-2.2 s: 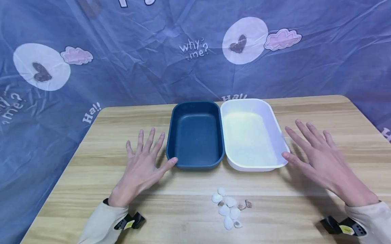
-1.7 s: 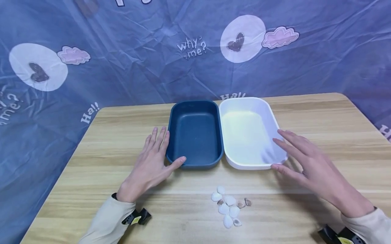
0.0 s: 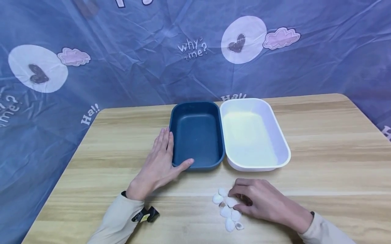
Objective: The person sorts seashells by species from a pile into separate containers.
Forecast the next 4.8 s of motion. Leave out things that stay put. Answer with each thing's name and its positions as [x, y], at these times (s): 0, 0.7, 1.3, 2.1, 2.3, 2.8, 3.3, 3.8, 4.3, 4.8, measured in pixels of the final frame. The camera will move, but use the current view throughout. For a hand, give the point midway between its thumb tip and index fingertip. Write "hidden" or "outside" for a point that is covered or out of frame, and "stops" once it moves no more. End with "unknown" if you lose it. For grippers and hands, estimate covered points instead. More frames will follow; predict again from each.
white ribbed seashell: [232, 202] [230, 200] [218, 161] [193, 141] [194, 139] stops
right hand: [236, 205] [236, 205] [223, 162] [198, 141] [199, 139] [200, 139] [220, 139] [240, 165] [247, 167] [249, 170]

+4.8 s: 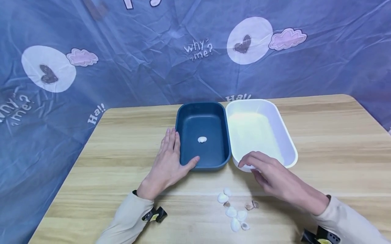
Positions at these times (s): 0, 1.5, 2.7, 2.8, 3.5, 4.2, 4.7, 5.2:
white ribbed seashell: [223, 198] [223, 204] [224, 206] [225, 207] [207, 128] [206, 135] stops
right hand: [255, 171] [226, 210] [228, 210] [230, 211] [213, 129] [212, 137] [212, 136] [226, 152]

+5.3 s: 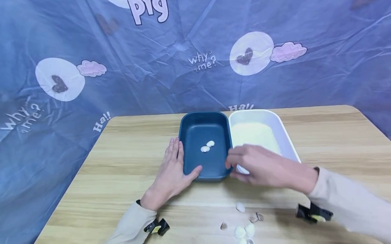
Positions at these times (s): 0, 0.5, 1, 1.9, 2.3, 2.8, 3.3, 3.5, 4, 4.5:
white ribbed seashell: [239, 230] [239, 230] [237, 226] [238, 223] [234, 206] [218, 157] [210, 143] [206, 138] [203, 141] [204, 142]
right hand: [234, 174] [242, 234] [239, 234] [241, 232] [237, 212] [222, 162] [213, 145] [209, 142] [206, 144] [207, 144]

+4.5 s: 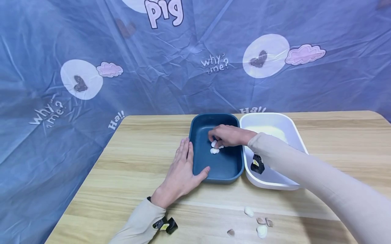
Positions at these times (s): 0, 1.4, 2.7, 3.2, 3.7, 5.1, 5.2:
white ribbed seashell: hidden hidden outside outside [250, 229] [223, 146] [223, 148]
right hand: [217, 146] [247, 199] outside outside [255, 234] [229, 147] [229, 149]

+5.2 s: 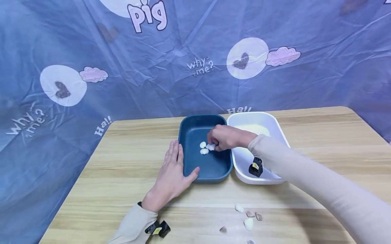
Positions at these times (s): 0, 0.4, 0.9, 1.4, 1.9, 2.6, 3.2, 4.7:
white ribbed seashell: [249, 223] [249, 223] [249, 223] [249, 223] [249, 223] [249, 223] [250, 222] [257, 210]
right hand: [217, 148] [218, 152] [218, 151] [216, 145] [237, 147] [262, 195] [251, 229] [262, 216]

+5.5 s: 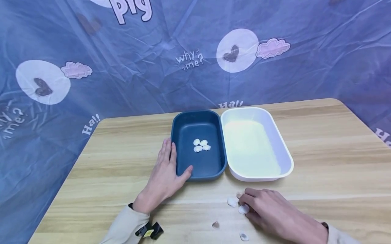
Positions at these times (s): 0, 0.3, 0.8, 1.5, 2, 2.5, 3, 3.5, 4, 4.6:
white ribbed seashell: [244, 209] [243, 208] [242, 211] [212, 141] [196, 126] [201, 137] stops
right hand: [246, 213] [247, 211] [246, 214] [220, 144] [201, 127] [206, 139] [204, 133] [224, 150] [232, 201] [240, 208]

